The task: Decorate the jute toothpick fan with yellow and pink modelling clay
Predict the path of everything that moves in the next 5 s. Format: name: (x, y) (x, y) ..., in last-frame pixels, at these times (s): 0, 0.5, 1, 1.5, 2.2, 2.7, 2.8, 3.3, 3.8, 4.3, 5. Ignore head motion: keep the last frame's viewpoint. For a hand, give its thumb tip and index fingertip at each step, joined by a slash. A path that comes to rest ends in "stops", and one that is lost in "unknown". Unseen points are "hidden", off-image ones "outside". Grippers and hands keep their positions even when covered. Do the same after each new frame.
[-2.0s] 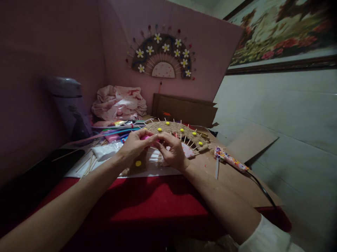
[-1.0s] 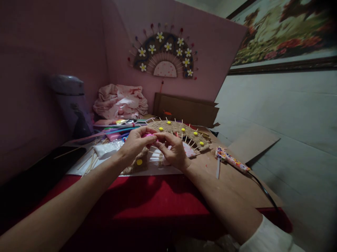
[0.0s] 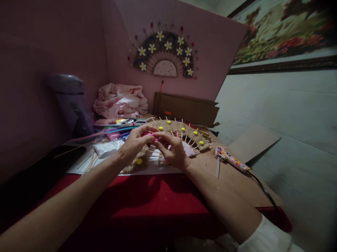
lump of pink modelling clay: (151, 137) (150, 135) (148, 136) (148, 136) (148, 136) (148, 136) (148, 136) (150, 137) (152, 135) (149, 133) (145, 132)
left hand: (157, 138)/(159, 133) (161, 137)/(161, 135) (162, 137)/(160, 135) (161, 138)/(159, 136) (161, 138)/(159, 137) (161, 139)/(159, 136) (161, 139)/(159, 136) (163, 140)/(159, 135) (158, 131)/(157, 136) (157, 131)/(154, 133) (163, 132)/(153, 133)

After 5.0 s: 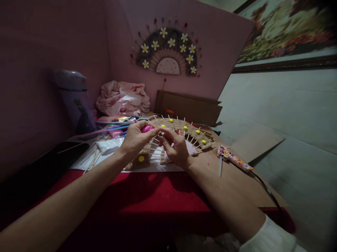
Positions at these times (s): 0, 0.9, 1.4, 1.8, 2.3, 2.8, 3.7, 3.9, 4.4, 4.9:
left hand: (166, 130)/(156, 131) (162, 132)/(156, 131) (163, 134)/(154, 130) (159, 133)/(155, 131) (157, 128)/(155, 131) (156, 126)/(155, 131) (156, 130)/(157, 131) (155, 129)/(156, 130) (158, 133)/(154, 131) (154, 134)/(154, 131)

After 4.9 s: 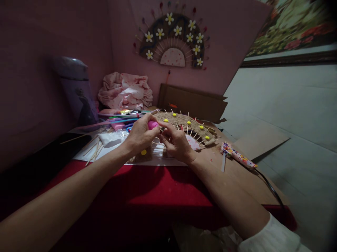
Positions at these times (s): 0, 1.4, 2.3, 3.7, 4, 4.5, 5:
lump of pink modelling clay: (153, 125) (153, 124) (153, 121) (156, 127) (160, 127) (155, 128) (160, 130)
left hand: (157, 127)/(157, 125) (158, 125)/(157, 124) (163, 119)/(158, 121) (165, 127)/(158, 126) (166, 122)/(160, 125) (164, 129)/(157, 127) (167, 128)/(159, 128)
right hand: (159, 136)/(155, 123) (158, 139)/(154, 121) (162, 130)/(160, 123) (158, 131)/(162, 127) (162, 130)/(162, 129) (158, 133)/(159, 129) (161, 133)/(161, 130)

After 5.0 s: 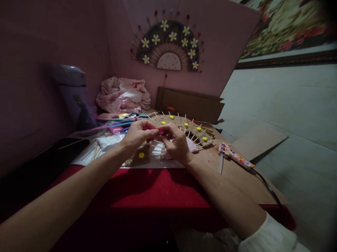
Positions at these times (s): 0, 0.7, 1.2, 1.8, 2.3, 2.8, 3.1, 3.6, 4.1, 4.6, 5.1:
lump of pink modelling clay: (157, 133) (154, 131) (146, 128) hidden hidden hidden hidden hidden hidden hidden (156, 136)
left hand: (163, 131)/(156, 130) (158, 131)/(153, 128) (161, 128)/(153, 128) (162, 125)/(154, 130) (165, 123)/(151, 135) (164, 128)/(157, 133) (167, 135)/(165, 133) (162, 136)/(162, 134) (161, 139)/(165, 141) (162, 139)/(160, 140) (160, 127)/(156, 132)
right hand: (158, 135)/(158, 133) (159, 131)/(160, 132) (167, 123)/(167, 125) (165, 125)/(166, 129) (161, 128)/(162, 128) (168, 121)/(164, 124) (161, 126)/(159, 126) (163, 126)/(155, 130) (164, 124)/(154, 130) (157, 130)/(156, 137) (159, 128)/(156, 133)

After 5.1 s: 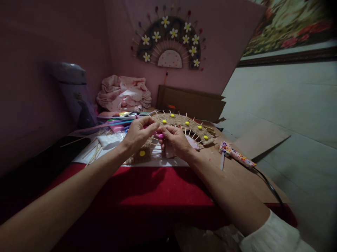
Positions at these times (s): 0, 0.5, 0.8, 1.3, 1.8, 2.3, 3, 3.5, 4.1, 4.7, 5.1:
lump of pink modelling clay: (156, 134) (156, 134) (155, 134) (152, 129) hidden hidden (157, 135) (155, 134) (156, 135) (152, 132) (152, 131)
left hand: (161, 125)/(157, 130) (158, 129)/(158, 127) (158, 128)/(158, 126) (160, 131)/(160, 128) (159, 133)/(161, 130) (162, 132)/(162, 132) (161, 129)/(163, 128) (159, 122)/(159, 128) (163, 121)/(160, 129) (155, 125)/(156, 125) (161, 124)/(158, 128)
right hand: (160, 126)/(157, 132) (158, 129)/(157, 134) (156, 130)/(157, 136) (155, 131)/(158, 137) (153, 133)/(158, 137) (154, 138)/(156, 140) (161, 132)/(163, 135) (156, 131)/(159, 135) (155, 133)/(157, 132) (170, 119)/(170, 125) (164, 124)/(166, 125)

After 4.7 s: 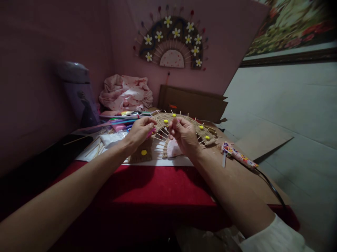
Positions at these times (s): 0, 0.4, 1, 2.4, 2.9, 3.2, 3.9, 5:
lump of pink modelling clay: (153, 131) (154, 131) (155, 130) hidden hidden hidden (147, 134) (149, 138)
small pink clay piece: (174, 127) (169, 125) (166, 126) (164, 129) (163, 131) (164, 129) (166, 126) hidden
left hand: (156, 124)/(157, 125) (163, 123)/(159, 128) (165, 131)/(167, 126) (167, 125)/(161, 130) (167, 131)/(161, 130) (163, 131)/(158, 129) (161, 125)/(160, 124) (168, 126)/(159, 134)
right hand: (171, 118)/(172, 125) (166, 123)/(168, 125) (164, 124)/(161, 130) (159, 130)/(162, 128) (161, 133)/(159, 131) (159, 133)/(160, 133) (170, 121)/(170, 125) (164, 126)/(166, 126)

